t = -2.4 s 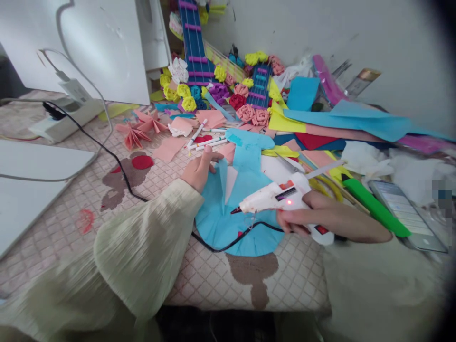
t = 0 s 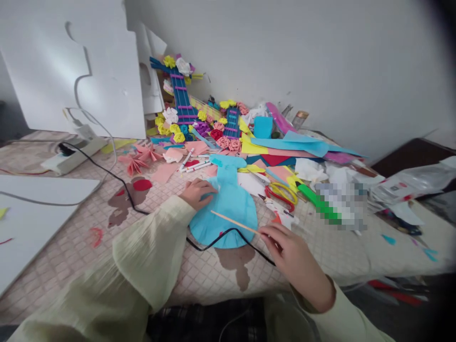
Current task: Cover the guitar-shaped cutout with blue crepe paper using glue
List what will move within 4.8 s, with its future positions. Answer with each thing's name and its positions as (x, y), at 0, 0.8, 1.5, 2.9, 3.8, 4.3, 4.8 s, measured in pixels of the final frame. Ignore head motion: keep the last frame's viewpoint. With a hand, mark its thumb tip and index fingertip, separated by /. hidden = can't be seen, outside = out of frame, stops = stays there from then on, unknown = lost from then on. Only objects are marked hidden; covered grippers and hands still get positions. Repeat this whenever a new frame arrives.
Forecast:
thin wooden stick: (239, 224) (242, 223) (239, 218) (236, 207) (234, 204) (234, 209) (235, 213)
right hand: (263, 237)/(254, 237) (264, 235)/(259, 235) (258, 233)/(253, 235) (251, 219)/(246, 221) (250, 218)/(245, 221) (253, 224)/(248, 227) (253, 229)/(249, 230)

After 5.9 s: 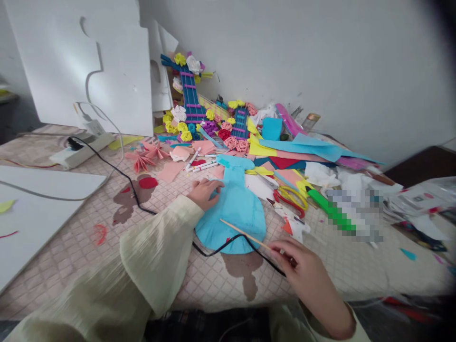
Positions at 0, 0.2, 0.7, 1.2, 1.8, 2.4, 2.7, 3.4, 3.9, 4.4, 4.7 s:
thin wooden stick: (247, 236) (245, 236) (248, 233) (246, 210) (243, 203) (243, 208) (246, 209) (246, 215) (242, 204) (252, 202) hidden
right hand: (270, 249)/(265, 252) (273, 251)/(267, 253) (274, 247)/(269, 249) (266, 228)/(260, 227) (260, 216)/(255, 216) (262, 223)/(255, 223) (262, 225)/(256, 224) (264, 233)/(258, 232) (258, 218)/(252, 219) (274, 225)/(267, 222) (340, 212)/(335, 209)

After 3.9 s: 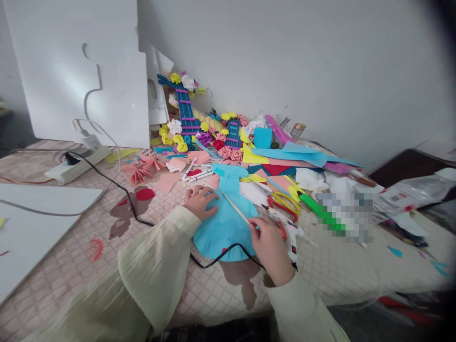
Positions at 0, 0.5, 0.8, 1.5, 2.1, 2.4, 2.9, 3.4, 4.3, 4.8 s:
white hot glue gun: (289, 229) (289, 229) (289, 229) (291, 230) (323, 231) (288, 179) (264, 180) (255, 184) (251, 190) (249, 189)
thin wooden stick: (239, 211) (248, 209) hidden hidden hidden hidden hidden hidden (302, 210) (302, 210)
left hand: (217, 209)/(219, 199) (216, 208)/(219, 200) (214, 203)/(217, 199) (212, 200)/(215, 197) (215, 192)/(220, 189) (218, 193)/(222, 188) (217, 193)/(220, 192) stops
right hand: (255, 224)/(248, 225) (270, 230)/(263, 227) (330, 215)/(326, 212) (286, 235)/(293, 259) (313, 216)/(303, 220) (284, 167)/(270, 172) (260, 182)/(258, 192) (251, 188)/(250, 201) (248, 193)/(249, 205) (247, 194)/(250, 204)

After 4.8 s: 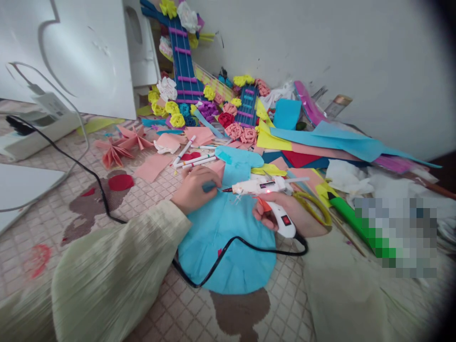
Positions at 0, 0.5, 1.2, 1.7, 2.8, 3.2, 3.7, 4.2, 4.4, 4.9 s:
white hot glue gun: (265, 191) (263, 190) (262, 190) (264, 189) (269, 188) (260, 183) (260, 184) (259, 184) (259, 185) (262, 187)
left hand: (214, 187)/(221, 189) (214, 187)/(221, 189) (213, 187)/(221, 189) (213, 187)/(220, 188) (213, 186)/(220, 184) (211, 188)/(219, 181) stops
right hand: (259, 195)/(262, 213) (257, 194)/(263, 212) (256, 194)/(264, 213) (257, 194)/(265, 213) (262, 192)/(268, 211) (253, 190)/(258, 207) (252, 188)/(259, 206) (252, 190)/(259, 206) (253, 191)/(259, 207) (255, 193)/(264, 211)

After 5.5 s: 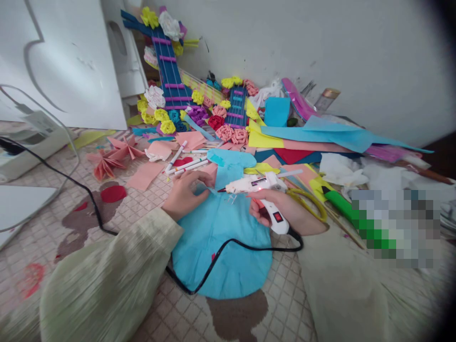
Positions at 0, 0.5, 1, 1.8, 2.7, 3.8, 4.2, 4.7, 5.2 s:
white hot glue gun: (259, 188) (303, 189) (333, 222) (226, 272) (132, 251) (133, 257) (134, 258) (134, 258) (134, 262)
thin wooden stick: (346, 228) hidden hidden hidden (230, 204) (214, 195) (215, 195) (216, 192) (217, 191)
left hand: (205, 191)/(211, 182) (209, 186)/(206, 185) (211, 199)/(219, 194) outside/(250, 332) (151, 282)/(153, 286) (150, 290)/(147, 301) (150, 288)/(147, 303) (149, 292)/(145, 306) (149, 293)/(145, 307)
right hand: (248, 194)/(256, 213) (304, 180)/(294, 190) (341, 216)/(323, 224) outside/(243, 276) (257, 216)/(248, 215) (222, 206)/(219, 202) (229, 200)/(222, 199) stops

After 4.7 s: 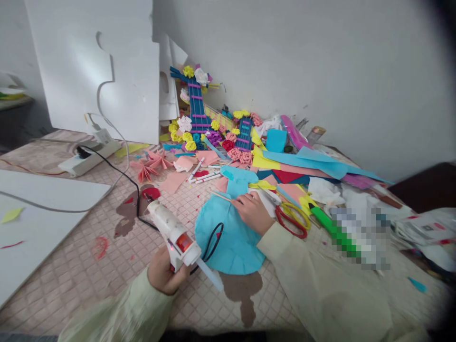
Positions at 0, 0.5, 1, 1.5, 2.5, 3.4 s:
thin wooden stick: (227, 199) (228, 198) (229, 197) (236, 192) (226, 197) (227, 196)
right hand: (237, 205)/(232, 204) (237, 205)/(232, 204) (239, 202)/(234, 202) (244, 199)/(237, 195) (234, 209)/(228, 200) (230, 205)/(229, 199)

